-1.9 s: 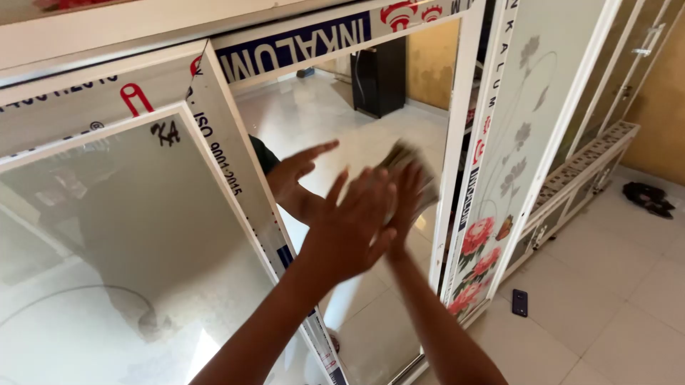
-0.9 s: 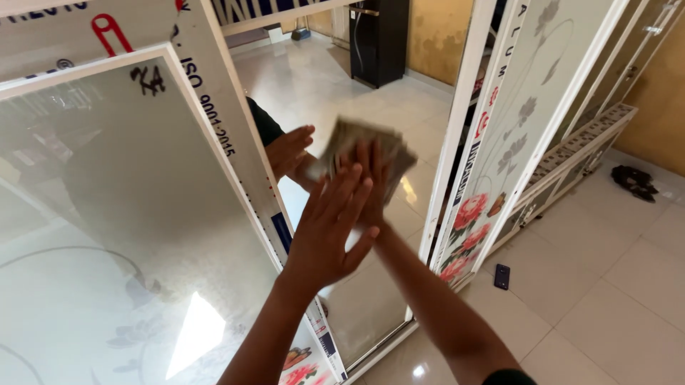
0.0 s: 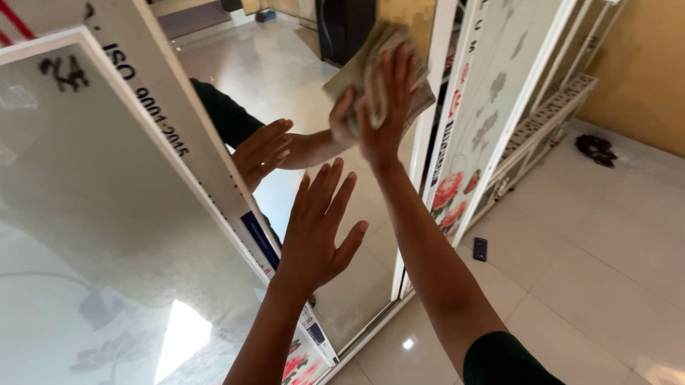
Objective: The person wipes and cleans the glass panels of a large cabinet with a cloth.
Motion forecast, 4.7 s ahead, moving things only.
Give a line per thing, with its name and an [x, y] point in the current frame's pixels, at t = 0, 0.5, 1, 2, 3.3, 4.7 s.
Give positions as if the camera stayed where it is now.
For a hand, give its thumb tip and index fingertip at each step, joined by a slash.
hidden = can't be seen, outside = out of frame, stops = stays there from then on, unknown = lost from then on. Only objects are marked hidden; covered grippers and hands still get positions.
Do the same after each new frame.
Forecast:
folded beige cloth: [387, 83] [364, 130] [383, 158] [395, 174] [380, 172] [371, 156]
left hand: [365, 223]/[352, 173] [372, 226]/[357, 175] [361, 236]/[343, 190] [353, 253]/[338, 216] [333, 259]/[321, 227] [357, 190]/[352, 173]
right hand: [345, 120]/[368, 79] [333, 145]/[347, 114] [360, 171]/[384, 143] [385, 162]/[413, 151] [362, 176]/[393, 158] [342, 175]/[369, 142]

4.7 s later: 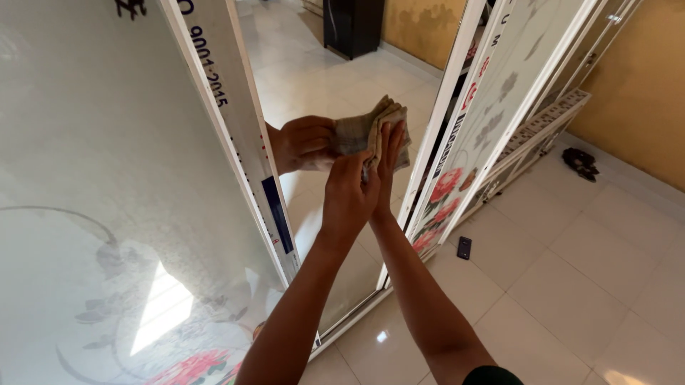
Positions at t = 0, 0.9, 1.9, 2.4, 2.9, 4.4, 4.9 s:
folded beige cloth: [386, 138] [381, 142] [374, 123] [404, 148] [377, 169] [384, 132] [365, 174]
left hand: [373, 170]/[370, 153] [375, 181]/[369, 166] [324, 237]/[315, 204] [322, 242]/[315, 212] [317, 242]/[315, 213] [326, 259]/[330, 238] [319, 258]/[326, 238]
right hand: [356, 155]/[386, 125] [362, 163]/[382, 134] [354, 142]/[385, 113] [384, 141]/[422, 130] [357, 175]/[387, 153] [363, 139]/[396, 122] [353, 183]/[377, 159]

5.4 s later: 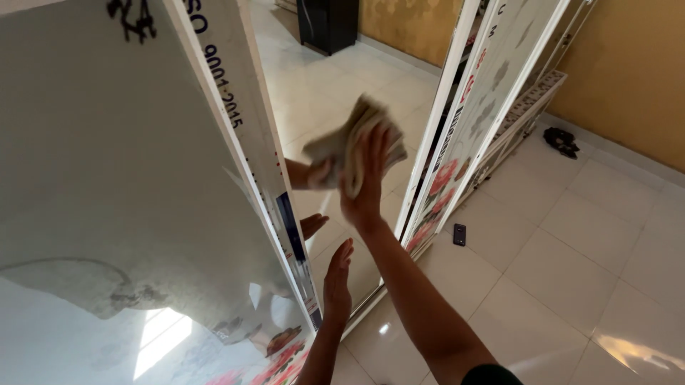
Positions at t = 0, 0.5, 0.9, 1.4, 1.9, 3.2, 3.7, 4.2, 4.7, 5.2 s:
folded beige cloth: [370, 145] [409, 123] [369, 173] [382, 109] [420, 101] [368, 144] [356, 167] [386, 90] [442, 44] [418, 67]
right hand: [346, 162]/[360, 134] [384, 131]/[421, 113] [337, 181]/[345, 165] [360, 125]/[393, 96] [374, 114]/[411, 86] [329, 164]/[331, 143] [322, 198]/[330, 163] [330, 122]/[367, 76] [414, 51]/[459, 20] [383, 89]/[412, 46]

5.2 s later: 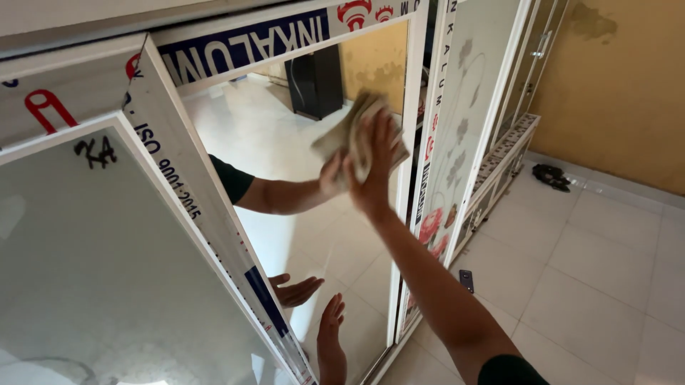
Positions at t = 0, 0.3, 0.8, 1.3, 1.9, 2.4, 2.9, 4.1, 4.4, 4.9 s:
folded beige cloth: [374, 135] [379, 82] [397, 98] [361, 158] [346, 152] [354, 101] [296, 195] [311, 151] [295, 187] [327, 169]
left hand: [330, 316]/[335, 296] [330, 316]/[335, 296] [327, 321]/[333, 300] [324, 324]/[330, 304] [320, 329]/[326, 307] [320, 329]/[327, 307] [325, 329]/[332, 308] [323, 329]/[326, 308] [323, 329]/[325, 308] [320, 334]/[323, 312]
right hand: [345, 155]/[367, 119] [348, 99]/[384, 55] [374, 103]/[409, 75] [333, 176]/[350, 142] [317, 172]/[329, 134] [322, 120]/[352, 79] [262, 237]/[253, 200] [278, 172]/[280, 135] [262, 225]/[250, 197] [291, 181]/[294, 147]

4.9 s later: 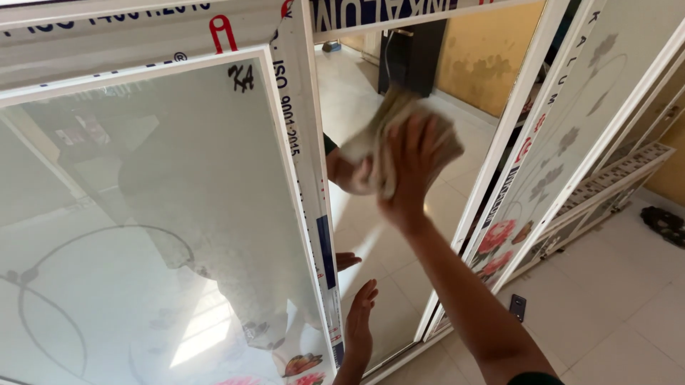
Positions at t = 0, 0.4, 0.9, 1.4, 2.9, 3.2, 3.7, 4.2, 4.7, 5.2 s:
folded beige cloth: [413, 147] [407, 105] [393, 168] [454, 144] [475, 199] [439, 192] [464, 208] [457, 176] [442, 232] [471, 185]
left hand: [364, 300]/[370, 283] [369, 298]/[375, 281] [368, 296]/[377, 281] [363, 294]/[372, 280] [375, 301]/[384, 286] [375, 301]/[384, 286] [366, 301]/[376, 288] stops
right hand: [375, 151]/[386, 119] [367, 119]/[376, 80] [358, 160]/[379, 137] [417, 158]/[446, 127] [446, 196]/[478, 181] [418, 199]/[447, 182] [452, 203]/[484, 193] [436, 180]/[466, 162] [429, 223]/[458, 218] [447, 182]/[483, 169]

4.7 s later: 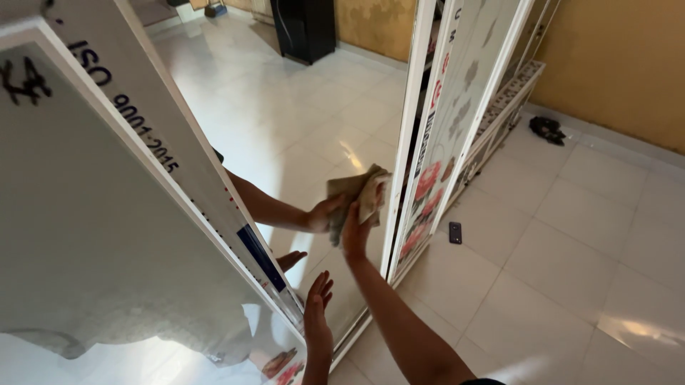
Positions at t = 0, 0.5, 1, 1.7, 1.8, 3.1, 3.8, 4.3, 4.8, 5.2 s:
folded beige cloth: [369, 199] [384, 147] [353, 145] [301, 200] [293, 177] [320, 235] [310, 234] [324, 164] [335, 225] [304, 193]
left hand: [314, 292]/[322, 272] [309, 293]/[317, 273] [308, 296]/[318, 277] [314, 306]/[319, 286] [315, 306]/[319, 286] [309, 312]/[316, 292] [312, 314]/[319, 295] [311, 317]/[319, 298] [302, 321]/[313, 301] [301, 318]/[311, 298]
right hand: [355, 195]/[381, 181] [360, 150]/[392, 127] [327, 156]/[360, 122] [275, 247]/[265, 227] [260, 229]/[253, 207] [309, 269]/[295, 262] [289, 273]/[279, 256] [292, 206]/[288, 181] [319, 258]/[305, 242] [284, 249]/[275, 225]

